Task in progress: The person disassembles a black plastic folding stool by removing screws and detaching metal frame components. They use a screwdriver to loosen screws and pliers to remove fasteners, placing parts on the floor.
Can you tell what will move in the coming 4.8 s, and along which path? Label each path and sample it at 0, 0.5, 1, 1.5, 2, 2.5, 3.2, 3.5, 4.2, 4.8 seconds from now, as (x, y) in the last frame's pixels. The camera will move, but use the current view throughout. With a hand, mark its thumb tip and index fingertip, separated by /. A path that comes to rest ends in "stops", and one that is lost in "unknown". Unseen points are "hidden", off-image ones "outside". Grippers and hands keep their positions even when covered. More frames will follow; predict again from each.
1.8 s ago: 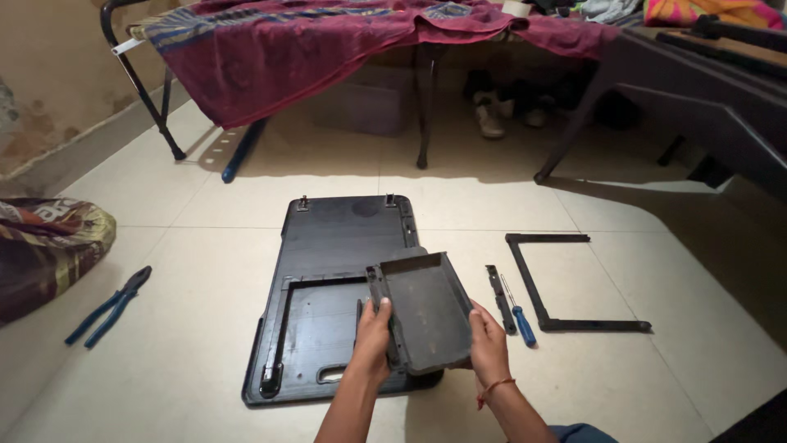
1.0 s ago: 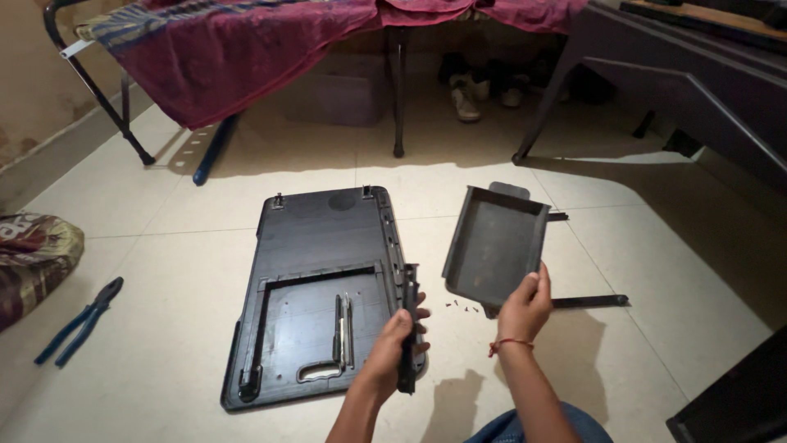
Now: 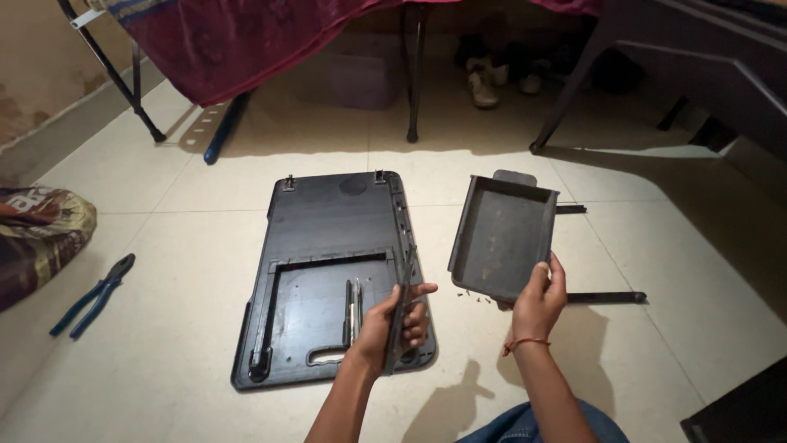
small black plastic tray: (504, 236) (490, 244) (455, 266) (476, 255) (473, 255) (474, 251) (486, 252) (477, 256) (469, 258) (471, 258)
black plastic slide rail: (400, 311) (405, 310) (369, 287) (405, 333) (407, 324) (406, 320) (416, 321) (414, 323) (406, 329) (409, 326)
left hand: (397, 284)/(434, 290) (399, 288)/(433, 294) (362, 268)/(383, 271) (404, 310)/(427, 322) (405, 301)/(425, 310) (409, 298)/(422, 308) (417, 298)/(434, 305) (417, 299)/(430, 311) (406, 307)/(420, 322) (410, 299)/(428, 307)
right hand: (542, 265)/(546, 252) (525, 265)/(529, 254) (497, 275)/(495, 260) (510, 271)/(517, 262) (504, 270)/(509, 259) (503, 279)/(515, 260) (516, 281)/(527, 264) (509, 281)/(518, 263) (495, 291)/(512, 262) (501, 287)/(508, 265)

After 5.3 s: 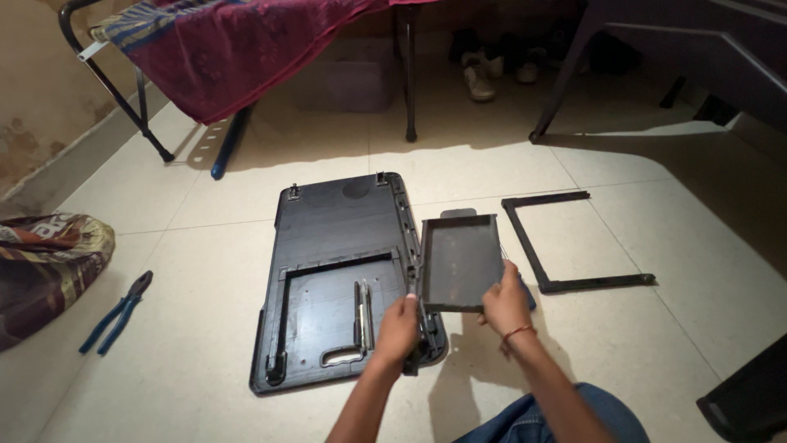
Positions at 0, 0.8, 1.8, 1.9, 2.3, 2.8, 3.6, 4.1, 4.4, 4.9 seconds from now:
small black plastic tray: (461, 261) (430, 284) (498, 248) (528, 245) (575, 249) (538, 243) (478, 194) stops
black plastic slide rail: (412, 320) (381, 284) (430, 331) (431, 331) (447, 286) (466, 251) stops
bunch of pens: (363, 316) (363, 316) (363, 316) (363, 316) (363, 316) (363, 316) (363, 316) (362, 303) (361, 303) (457, 221)
left hand: (410, 296)/(422, 312) (377, 267)/(392, 273) (429, 308)/(438, 328) (428, 308)/(439, 323) (448, 270)/(446, 286) (459, 264)/(444, 264) (448, 318)/(441, 305) (373, 321)/(355, 314) (363, 314)/(361, 316) (465, 223)/(465, 227)
right hand: (495, 287)/(504, 260) (468, 305)/(474, 275) (523, 280)/(534, 260) (547, 279)/(561, 259) (593, 271)/(609, 264) (561, 259)/(570, 252) (502, 188)/(496, 199) (453, 268)/(455, 259) (464, 280)/(466, 273) (515, 251)/(515, 246)

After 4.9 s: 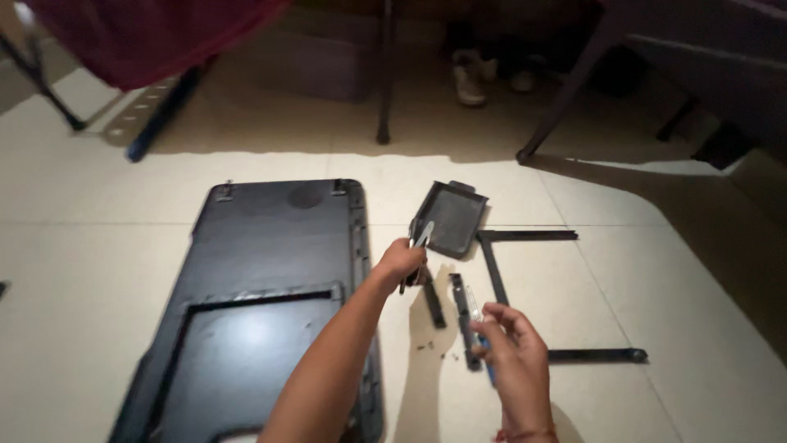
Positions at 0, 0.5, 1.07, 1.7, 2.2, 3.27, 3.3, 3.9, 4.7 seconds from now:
bunch of pens: (416, 250) (445, 224) stops
black plastic folding table: (264, 314) (264, 314) (264, 314) (268, 304) (259, 296) (258, 303) (255, 301) (238, 305) (238, 305)
blue-handled screwdriver: (482, 338) (482, 338) (482, 338) (482, 338) (482, 338) (481, 351) (482, 351) (426, 359) (323, 399)
left hand: (424, 253)/(425, 257) (425, 248)/(409, 231) (221, 369)/(204, 340) (171, 405)/(154, 393) (163, 406)/(153, 387) (166, 408)/(139, 372) (166, 408)/(138, 372) (163, 422)/(141, 378) outside/(217, 416)
right hand: (482, 320)/(483, 308) (500, 317)/(499, 307) (347, 380)/(364, 375) (341, 390)/(365, 387) (339, 378)/(360, 364) (489, 376)/(497, 369) (489, 374)/(497, 367) (475, 339)/(467, 346) (325, 386)/(340, 350)

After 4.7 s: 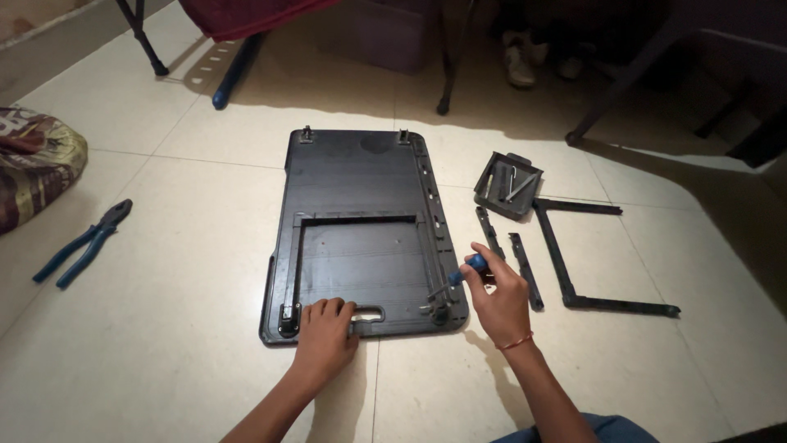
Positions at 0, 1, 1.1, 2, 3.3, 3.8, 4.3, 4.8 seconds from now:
blue-handled screwdriver: (457, 278) (441, 269) (442, 267) (436, 267) (437, 260) (435, 268) (441, 254) (434, 262)
left hand: (351, 336)/(353, 304) (364, 328)/(347, 286) (346, 306)/(322, 275) (298, 299)/(306, 274) stops
right hand: (463, 266)/(472, 243) (438, 256)/(453, 237) (440, 256)/(451, 237) (432, 253)/(438, 239) (453, 209)/(444, 237) (454, 212)/(447, 253) (459, 204)/(449, 224) (442, 214)/(436, 237)

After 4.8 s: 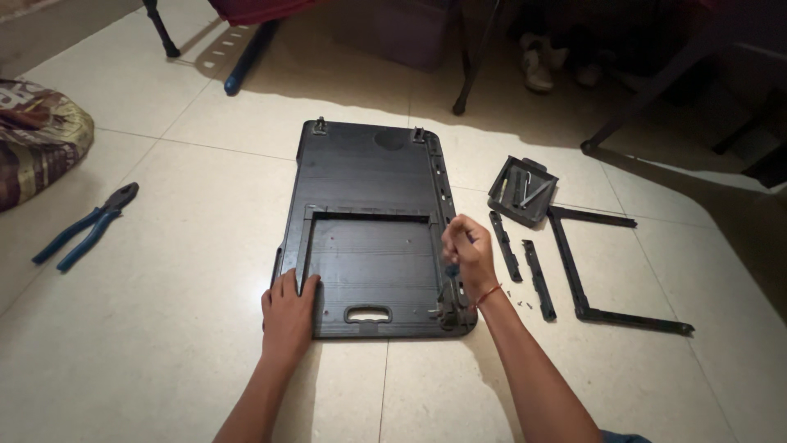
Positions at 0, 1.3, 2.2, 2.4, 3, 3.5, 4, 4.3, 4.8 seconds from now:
blue-handled screwdriver: (453, 269) (459, 279) (455, 274) (441, 281) (434, 281) (437, 276) stops
left hand: (306, 299)/(313, 274) (302, 295)/(312, 272) (290, 295)/(305, 274) (274, 301)/(290, 278) (387, 295)/(392, 267) (418, 292)/(428, 265) (439, 288)/(437, 266) (439, 290)/(435, 265) (446, 292)/(443, 267)
right hand: (463, 219)/(454, 243) (458, 260)/(453, 239) (453, 262)/(458, 239) (443, 272)/(441, 246) (439, 269)/(431, 246) (452, 269)/(435, 245) (445, 269)/(438, 245) stops

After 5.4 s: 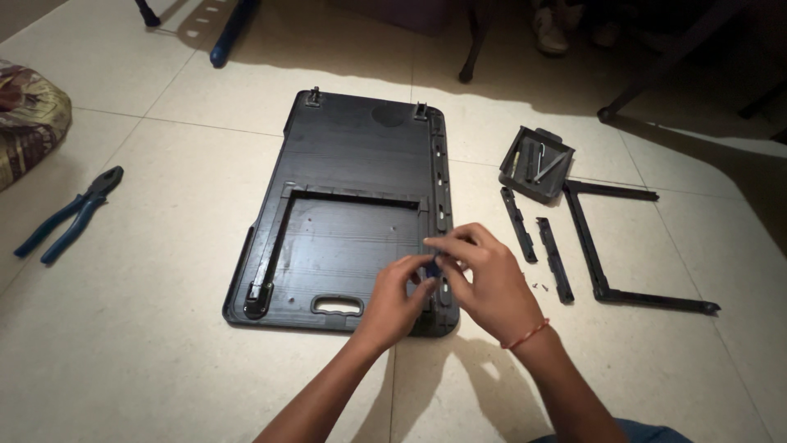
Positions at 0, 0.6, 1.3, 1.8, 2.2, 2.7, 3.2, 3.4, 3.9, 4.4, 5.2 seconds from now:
blue-handled screwdriver: (433, 267) (438, 266) (441, 261) (454, 247) (501, 229) (564, 220) (611, 226) (572, 230) (465, 273) stops
left hand: (436, 281)/(435, 260) (433, 286)/(434, 255) (391, 290)/(399, 270) (401, 294)/(408, 273) (410, 300)/(414, 291) (452, 282)/(447, 281) (501, 341)/(493, 341) (474, 342)/(467, 342) (383, 284)/(390, 287) (397, 290)/(402, 291) (399, 287)/(402, 291)
right hand: (440, 261)/(428, 235) (447, 251)/(440, 232) (443, 252)/(445, 223) (472, 232)/(464, 210) (525, 213)/(524, 190) (605, 206)/(609, 184) (654, 213)/(657, 191) (609, 212)/(611, 190) (477, 261)/(483, 226) (471, 261)/(473, 230) (470, 263)/(472, 233)

